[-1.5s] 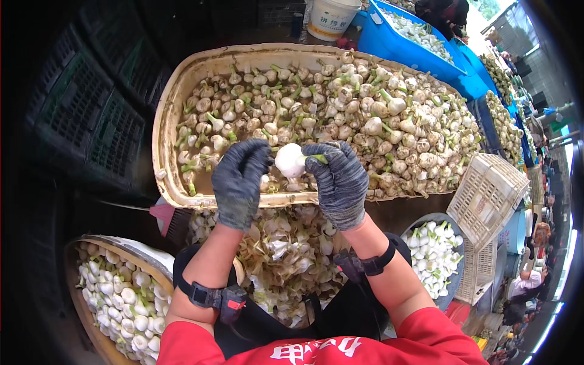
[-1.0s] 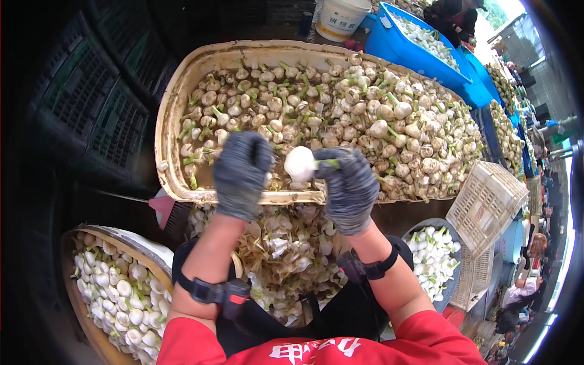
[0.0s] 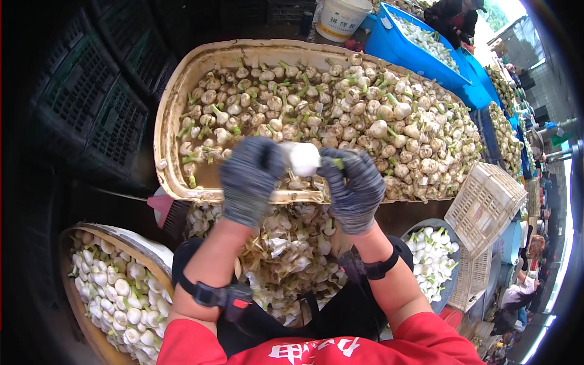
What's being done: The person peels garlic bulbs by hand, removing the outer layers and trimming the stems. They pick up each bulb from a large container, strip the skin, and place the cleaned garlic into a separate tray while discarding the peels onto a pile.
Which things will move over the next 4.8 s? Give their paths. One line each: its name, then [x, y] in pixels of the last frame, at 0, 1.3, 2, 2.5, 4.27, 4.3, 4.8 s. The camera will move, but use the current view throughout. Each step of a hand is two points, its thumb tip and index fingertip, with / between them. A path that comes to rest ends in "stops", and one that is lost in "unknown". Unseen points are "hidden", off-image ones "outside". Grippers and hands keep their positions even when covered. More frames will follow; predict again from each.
garlic bulb with green stem: hidden [251, 157] [270, 159] [296, 165] [307, 168] [308, 170] [271, 164]
left hand: [278, 153]/[273, 147] [248, 135]/[256, 149] [270, 153]/[261, 150] [284, 144]/[296, 147] [292, 173]/[292, 157] [293, 175]/[293, 164] [286, 162]/[281, 164]
right hand: [327, 161]/[331, 151] [290, 160]/[291, 154] [288, 168]/[291, 166] [320, 191]/[323, 184] [328, 162]/[328, 153] [328, 162]/[329, 154] [303, 187]/[309, 167]

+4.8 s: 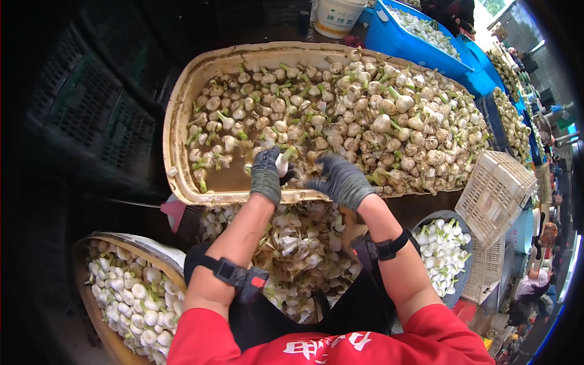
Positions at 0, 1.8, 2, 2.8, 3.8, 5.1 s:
garlic bulb with green stem: hidden [272, 173] [282, 176] [298, 208] [313, 187] [291, 151]
left hand: [296, 163]/[291, 164] [278, 167]/[278, 159] [282, 161]/[289, 158] [290, 160]/[294, 158] [313, 165]/[308, 158] [267, 139]/[262, 131]
right hand: [312, 186]/[318, 166] [290, 183]/[288, 177] [388, 113]/[385, 117] [302, 174]/[304, 167] [325, 152]/[322, 152] [334, 132]/[340, 134]

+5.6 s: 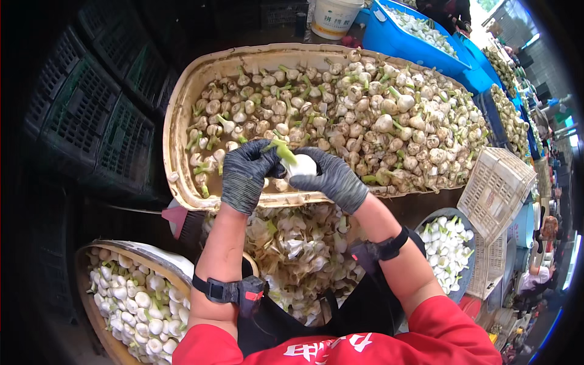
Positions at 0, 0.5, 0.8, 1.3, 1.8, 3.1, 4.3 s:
garlic bulb with green stem: [301, 167] [338, 143] [321, 159] [293, 144] [293, 146] hidden hidden
garlic bulb with green stem: hidden hidden hidden hidden hidden [281, 177] [312, 190]
left hand: [281, 151]/[281, 147] [276, 200]/[270, 188] [314, 152]/[320, 145] [279, 135]/[293, 136] [292, 142]/[295, 143] [271, 159]/[288, 160] [314, 179]/[320, 179]
right hand: [293, 179]/[297, 155] [358, 144]/[364, 129] [338, 151]/[343, 130] [311, 206]/[306, 182] [318, 269]/[304, 256] [300, 176]/[303, 170] [328, 163]/[326, 162]

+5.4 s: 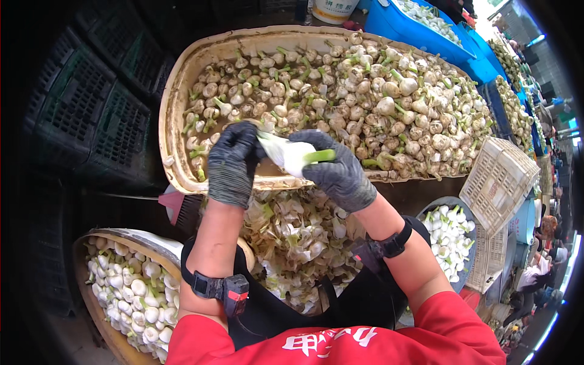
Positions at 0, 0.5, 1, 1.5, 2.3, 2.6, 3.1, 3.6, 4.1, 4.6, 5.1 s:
garlic bulb with green stem: [298, 158] [218, 130] hidden hidden hidden hidden hidden hidden hidden hidden hidden
garlic bulb with green stem: hidden [290, 163] [289, 167] [282, 139] [294, 164] [287, 161] [304, 179] [317, 145] [318, 142] [269, 137] hidden
left hand: [250, 129]/[252, 125] [203, 140]/[208, 118] [291, 174]/[285, 160] [271, 120]/[283, 126] [276, 142]/[295, 147] [290, 162]/[284, 145] [295, 157]/[296, 153] [309, 191]/[296, 152] [271, 166]/[259, 145] [251, 125]/[265, 129] [249, 159]/[246, 153]
right hand: [307, 172]/[295, 140] [325, 122]/[313, 117] [324, 119]/[319, 117] [317, 143]/[321, 137] [349, 109]/[359, 112] [307, 170]/[317, 161] [303, 163]/[311, 157] [330, 149]/[333, 136] [333, 147]/[337, 136] [293, 184]/[300, 158] [294, 236]/[297, 221]

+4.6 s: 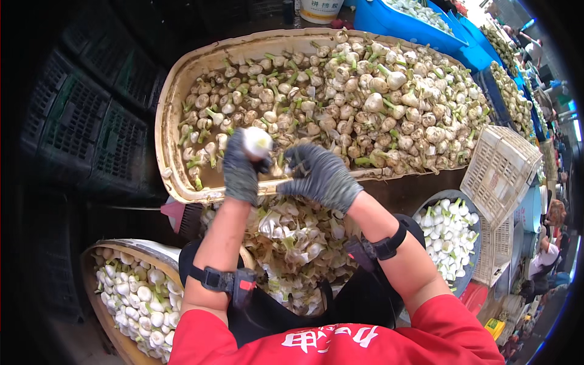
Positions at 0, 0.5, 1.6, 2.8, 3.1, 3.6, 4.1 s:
garlic bulb with green stem: hidden hidden [274, 162] [267, 160] [281, 164] [285, 167] [293, 158]
left hand: [240, 132]/[256, 134] [248, 164]/[245, 158] [267, 137]/[281, 143] [254, 139]/[252, 133] [263, 148]/[260, 143] [261, 177]/[253, 157] [308, 177]/[291, 142]
right hand: [284, 187]/[290, 161] [289, 238]/[294, 222] [288, 154]/[291, 150] [290, 168]/[289, 168] [280, 180]/[291, 160] [293, 188]/[287, 141] [309, 135]/[308, 133]

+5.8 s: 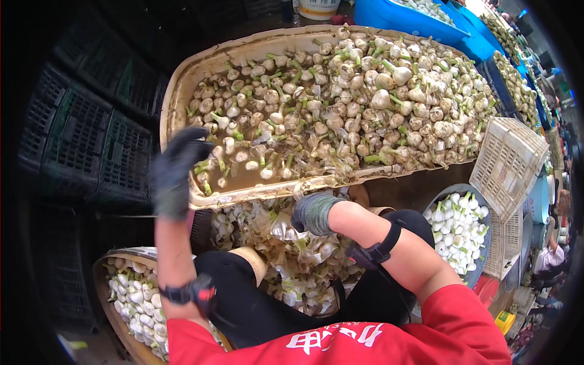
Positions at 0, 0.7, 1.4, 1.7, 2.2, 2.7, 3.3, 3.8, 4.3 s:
garlic bulb with green stem: hidden [270, 160] [264, 181] [274, 185] [290, 196] [302, 156] [325, 152] hidden hidden
left hand: [202, 154]/[201, 140] [261, 135]/[278, 146] [264, 166]/[266, 158] [268, 172]/[282, 161] [285, 188]/[293, 176] [234, 165]/[237, 158] [272, 121]/[295, 125] [261, 154]/[264, 161] [247, 158]/[264, 153]
right hand: [305, 225]/[305, 225] [288, 173]/[295, 170] [286, 168]/[289, 163] [345, 121]/[353, 119] [282, 174]/[298, 162] [315, 146]/[322, 134] [312, 206]/[315, 190] [287, 210]/[305, 196] [283, 164]/[284, 156]

